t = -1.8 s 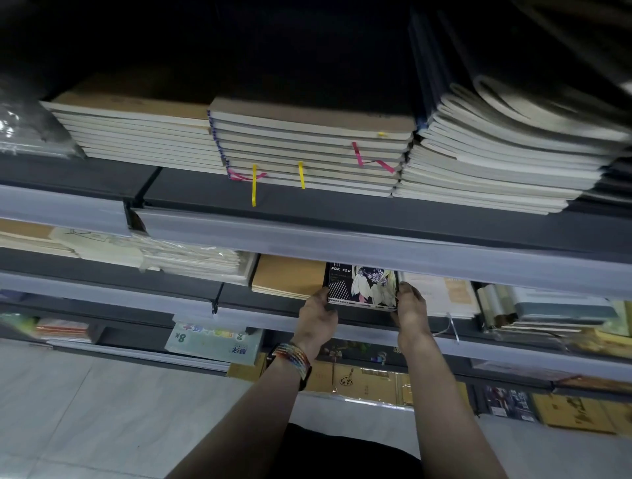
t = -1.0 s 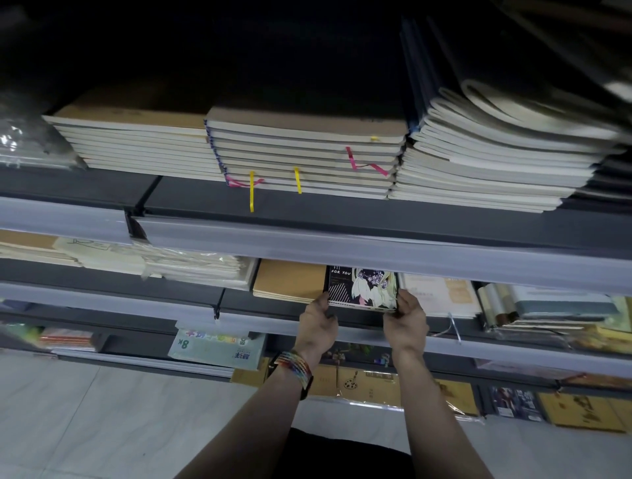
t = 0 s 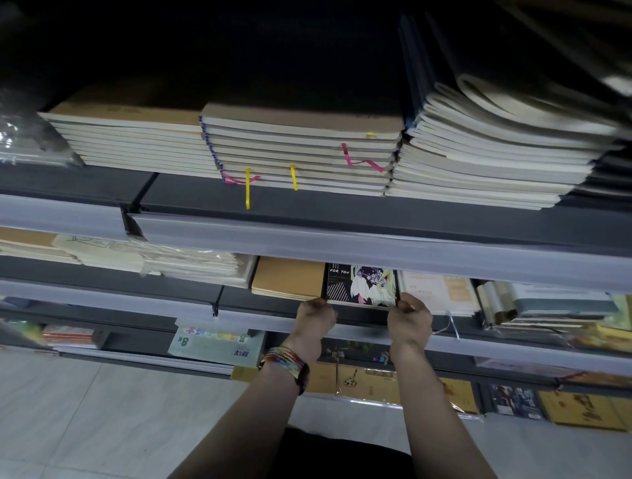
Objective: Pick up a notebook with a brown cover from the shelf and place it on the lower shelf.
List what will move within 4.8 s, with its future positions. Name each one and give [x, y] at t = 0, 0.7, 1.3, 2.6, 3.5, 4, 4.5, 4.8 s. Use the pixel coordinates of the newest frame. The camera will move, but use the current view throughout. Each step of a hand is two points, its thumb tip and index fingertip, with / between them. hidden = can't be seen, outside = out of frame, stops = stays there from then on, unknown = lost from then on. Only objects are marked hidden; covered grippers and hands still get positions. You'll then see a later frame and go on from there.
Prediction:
left hand: [331, 317]/[335, 310] [319, 284]/[339, 297] [321, 292]/[339, 303] [326, 305]/[328, 303] [332, 302]/[328, 296] [334, 304]/[325, 290] [332, 306]/[326, 294] [332, 309]/[326, 297]
right hand: [394, 309]/[399, 297] [399, 297]/[392, 297] [401, 303]/[389, 305] [408, 300]/[399, 304] [395, 312]/[400, 297] stops

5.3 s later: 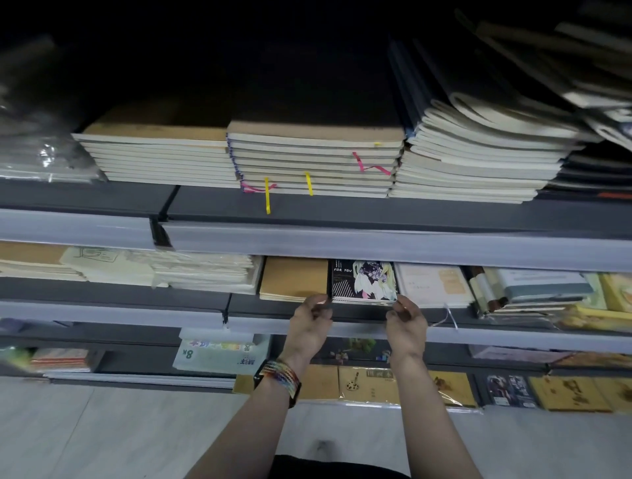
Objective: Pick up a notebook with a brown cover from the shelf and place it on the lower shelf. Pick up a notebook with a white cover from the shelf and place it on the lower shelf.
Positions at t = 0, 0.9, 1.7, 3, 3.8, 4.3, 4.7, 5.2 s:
white notebook with purple print: hidden outside outside outside outside outside outside [10, 279]
left hand: [328, 308]/[327, 297] [77, 329]/[94, 299] outside outside outside outside outside outside
right hand: [391, 315]/[395, 300] [255, 319]/[259, 291] [4, 270]/outside [12, 65]/outside outside outside outside outside

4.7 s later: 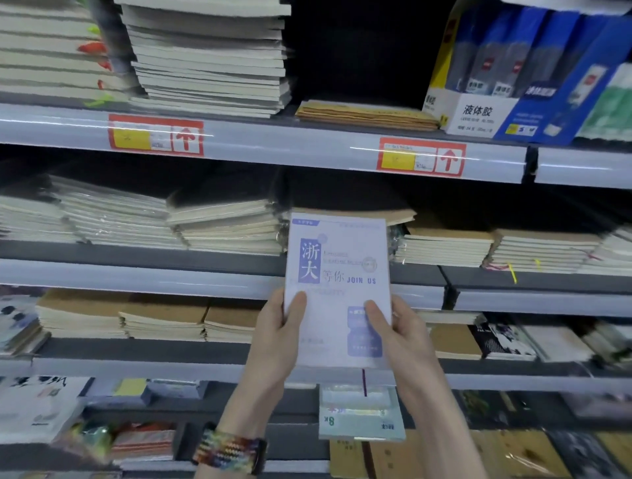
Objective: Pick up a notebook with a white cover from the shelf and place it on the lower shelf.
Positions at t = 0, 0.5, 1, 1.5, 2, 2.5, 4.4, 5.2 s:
white notebook with purple print: [338, 290] [438, 324] outside outside outside outside [562, 349] [554, 352]
left hand: [301, 292]/[312, 287] [412, 321]/[419, 313] [627, 384]/[621, 371] outside outside [631, 381]/[631, 384] [560, 331]/[537, 339] [546, 344]/[543, 346]
right hand: [369, 302]/[363, 291] [486, 345]/[478, 331] outside outside outside outside [605, 331]/[593, 332] [590, 336]/[585, 343]

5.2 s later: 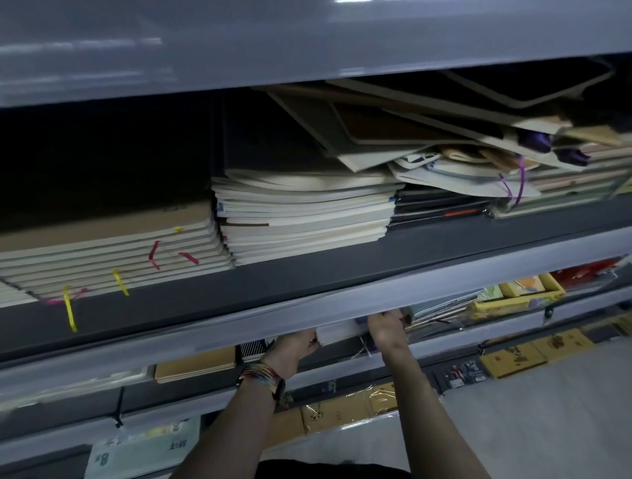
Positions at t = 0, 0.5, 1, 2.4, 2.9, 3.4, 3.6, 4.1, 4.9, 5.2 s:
left hand: [320, 326]/[325, 325] [323, 321]/[326, 323] [318, 325]/[318, 328] [315, 337]/[321, 338] [309, 322]/[318, 340] [312, 328]/[316, 335] [314, 329]/[319, 340] [316, 336]/[319, 339] [311, 339]/[313, 341] [290, 353]/[293, 343]
right hand: [371, 306]/[376, 310] [376, 303]/[381, 299] [378, 300]/[381, 297] [378, 344]/[372, 327] [372, 345]/[372, 325] [378, 340]/[373, 323] [378, 339]/[375, 318] [379, 341]/[373, 318] [374, 345]/[381, 319] [358, 351]/[366, 326]

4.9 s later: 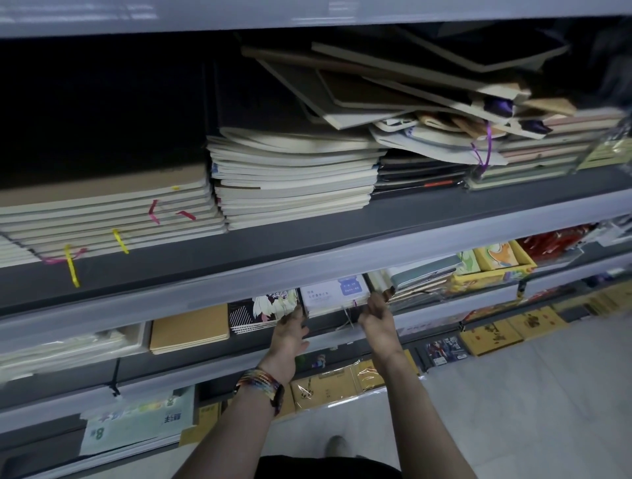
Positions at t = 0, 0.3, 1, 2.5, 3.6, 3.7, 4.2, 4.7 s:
left hand: [301, 308]/[304, 312] [282, 321]/[284, 313] [230, 333]/[228, 316] [237, 340]/[242, 332] [223, 324]/[226, 306] [222, 326]/[224, 307] [209, 401]/[210, 362] outside
right hand: [361, 314]/[367, 290] [345, 318]/[354, 297] [289, 331]/[293, 304] [290, 335]/[298, 297] [322, 340]/[330, 315] [331, 338]/[340, 313] [401, 395]/[404, 356] outside/[338, 429]

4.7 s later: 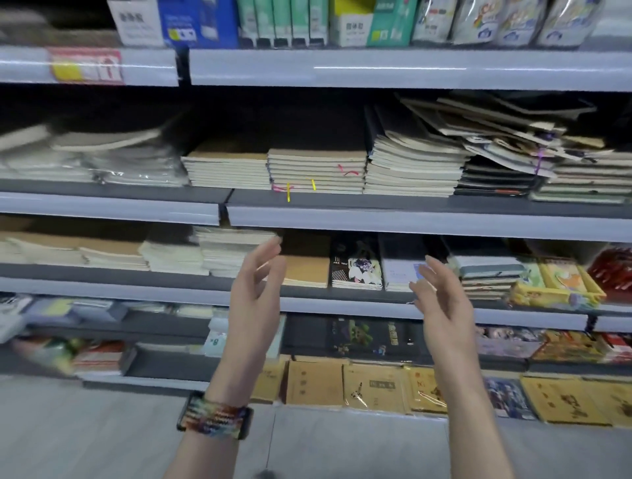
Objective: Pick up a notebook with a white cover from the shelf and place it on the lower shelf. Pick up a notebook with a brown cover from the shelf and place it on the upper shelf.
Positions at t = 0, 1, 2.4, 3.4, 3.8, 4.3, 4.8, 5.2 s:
brown kraft notebook: [117, 130] [117, 130] [119, 132] [100, 166] [96, 237] [153, 246] [261, 277] [337, 294]
left hand: [281, 257]/[280, 237] outside [48, 127]/[51, 120] [39, 199]/[42, 182] [30, 234]/[44, 232] [84, 241]/[97, 236] [195, 266]/[205, 258] [276, 285]/[281, 276]
right hand: [421, 279]/[426, 255] [161, 200]/[168, 176] [161, 122]/[151, 121] [132, 196]/[148, 161] [118, 237]/[132, 223] [182, 256]/[198, 242] [306, 296]/[315, 284] [397, 320]/[408, 300]

